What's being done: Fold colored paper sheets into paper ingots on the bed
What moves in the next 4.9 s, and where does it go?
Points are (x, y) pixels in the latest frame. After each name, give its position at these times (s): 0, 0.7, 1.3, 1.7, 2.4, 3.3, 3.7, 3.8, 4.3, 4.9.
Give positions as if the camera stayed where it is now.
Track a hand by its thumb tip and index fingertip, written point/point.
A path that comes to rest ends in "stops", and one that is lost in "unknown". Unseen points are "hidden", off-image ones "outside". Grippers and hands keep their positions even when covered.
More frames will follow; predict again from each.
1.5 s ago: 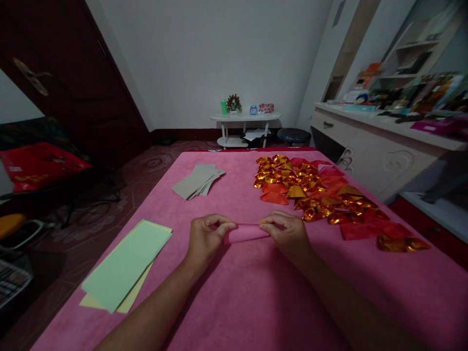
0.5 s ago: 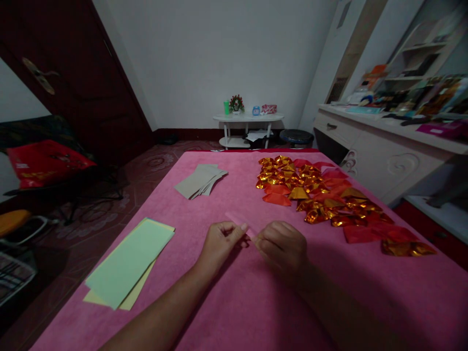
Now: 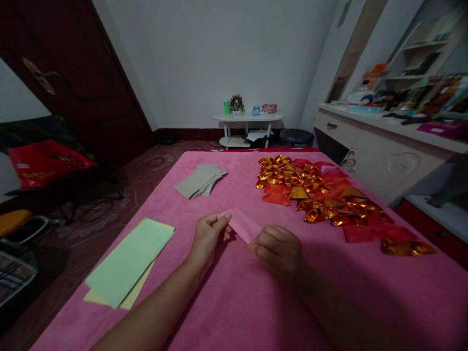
pink paper sheet: (244, 225) (253, 236) (256, 244) (249, 231) (261, 236) (268, 257) (248, 254) (245, 259) (250, 252) (249, 240)
left hand: (232, 213)/(230, 229) (244, 224)/(236, 211) (252, 233)/(253, 238) (238, 221)/(236, 227) (250, 231)/(248, 235) (253, 236)/(247, 235) (244, 226)/(242, 226) (243, 227)/(242, 227) (246, 228)/(241, 226) (241, 224)/(242, 228)
right hand: (255, 246)/(255, 256) (266, 222)/(268, 225) (263, 225)/(264, 230) (264, 218)/(266, 218) (263, 223)/(254, 220) (257, 232)/(254, 225) (259, 231)/(260, 235) (259, 230)/(258, 239) (256, 224)/(259, 232) (262, 220)/(263, 213)

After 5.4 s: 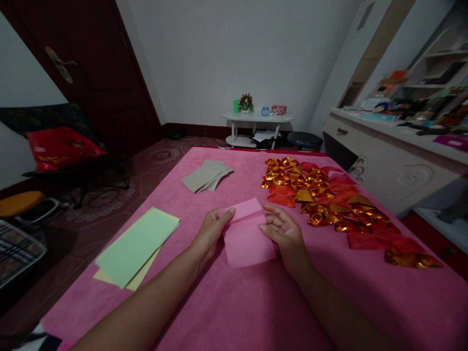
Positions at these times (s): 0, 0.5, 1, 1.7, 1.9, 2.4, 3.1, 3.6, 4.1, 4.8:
pink paper sheet: (248, 234) (248, 235) (253, 229) (251, 190) (252, 186) (252, 197) (263, 199) (256, 212) (252, 220) (249, 192)
left hand: (238, 209)/(242, 216) (242, 214)/(244, 219) (244, 219)/(242, 218) (241, 224)/(254, 212) (245, 227)/(257, 211) (227, 207)/(241, 209) (259, 231)/(269, 225) (251, 222)/(249, 214) (241, 213)/(230, 199) (235, 211)/(235, 212)
right hand: (262, 224)/(265, 208) (262, 224)/(264, 211) (275, 213)/(270, 209) (283, 211)/(270, 217) (281, 212)/(270, 223) (260, 222)/(257, 225) (280, 214)/(278, 219) (275, 217)/(274, 223) (269, 218)/(266, 213) (247, 242)/(249, 213)

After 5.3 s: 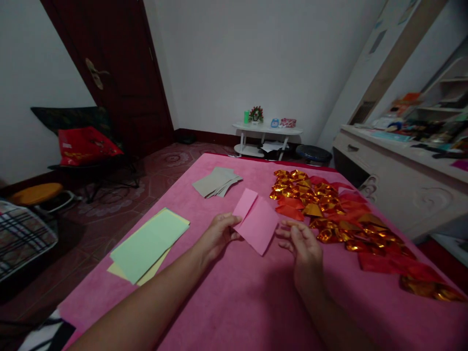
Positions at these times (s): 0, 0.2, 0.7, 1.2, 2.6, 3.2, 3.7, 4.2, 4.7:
pink paper sheet: (256, 221) (262, 236) (255, 238) (259, 243) (269, 242) (265, 227) (268, 230) (266, 233) (265, 228)
left hand: (243, 219)/(244, 222) (249, 231)/(244, 236) (248, 221)/(248, 218) (257, 233)/(250, 232) (264, 243)/(261, 219) (253, 231)/(256, 230) (257, 234)/(259, 234) (256, 230)/(251, 215) (251, 229)/(255, 234)
right hand: (291, 227)/(284, 224) (291, 224)/(284, 220) (274, 232)/(277, 230) (276, 231)/(283, 241) (286, 227)/(285, 234) (288, 226)/(286, 215) (279, 232)/(285, 214) (279, 233)/(287, 214) (282, 234)/(279, 236)

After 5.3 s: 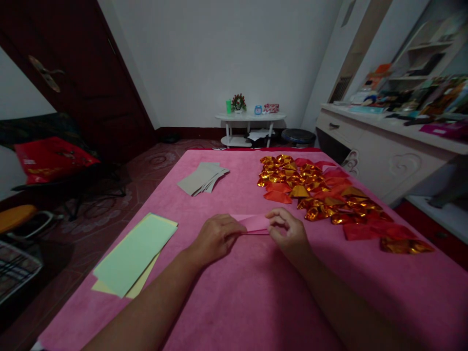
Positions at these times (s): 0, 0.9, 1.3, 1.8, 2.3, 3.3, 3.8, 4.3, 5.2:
pink paper sheet: (253, 224) (250, 229) (251, 225) (250, 223) (248, 223) (248, 219) (252, 222) (253, 221) (251, 234)
left hand: (240, 235)/(247, 230) (240, 231)/(241, 222) (240, 231)/(236, 229) (235, 226)/(240, 224) (244, 240)/(241, 228) (239, 227)/(239, 230) (238, 218)/(239, 219) (249, 225)/(248, 214) (249, 225)/(250, 233)
right hand: (270, 226)/(266, 218) (267, 232)/(262, 222) (267, 218)/(270, 211) (272, 235)/(259, 230) (263, 231)/(258, 232) (263, 225)/(262, 226) (257, 230)/(259, 212) (248, 231)/(255, 218) (261, 219)/(265, 216)

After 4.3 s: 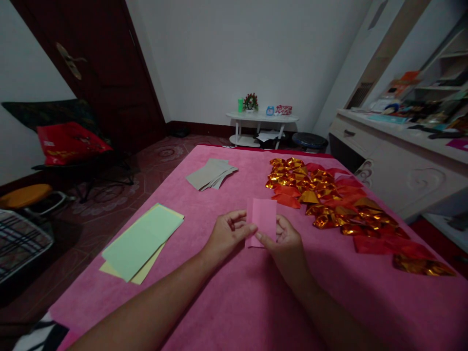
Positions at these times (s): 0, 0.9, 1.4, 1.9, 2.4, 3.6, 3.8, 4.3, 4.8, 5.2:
pink paper sheet: (262, 222) (258, 235) (254, 232) (254, 234) (251, 227) (259, 233) (260, 229) (270, 241) (263, 213) (258, 211)
left hand: (258, 226)/(257, 215) (258, 225)/(257, 234) (250, 219)/(250, 230) (253, 222)/(249, 233) (245, 216)/(243, 231) (258, 229)/(262, 232) (264, 237)/(266, 236) (265, 236)/(266, 245) (251, 216)/(249, 225) (247, 214)/(237, 199)
right hand: (256, 231)/(264, 220) (270, 221)/(274, 218) (280, 223)/(278, 217) (272, 228)/(267, 219) (264, 227)/(264, 232) (268, 225)/(269, 226) (268, 224)/(269, 226) (275, 220)/(275, 216) (283, 208)/(279, 203) (274, 218)/(279, 203)

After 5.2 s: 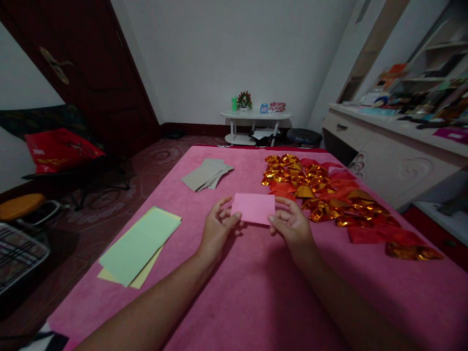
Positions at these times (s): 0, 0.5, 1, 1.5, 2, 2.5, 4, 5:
pink paper sheet: (254, 209) (254, 213) (253, 214) (253, 210) (258, 216) (254, 215) (255, 229) (259, 230)
left hand: (242, 212)/(233, 198) (247, 220)/(245, 212) (235, 204)/(240, 212) (247, 221)/(245, 216) (238, 218)/(244, 215) (249, 223)/(243, 217) (245, 218)/(240, 212) (243, 217)/(235, 224)
right hand: (269, 215)/(274, 200) (271, 215)/(268, 206) (267, 216)/(266, 223) (266, 221)/(268, 219) (280, 218)/(274, 220) (268, 217)/(270, 218) (267, 218)/(273, 229) (272, 215)/(278, 227)

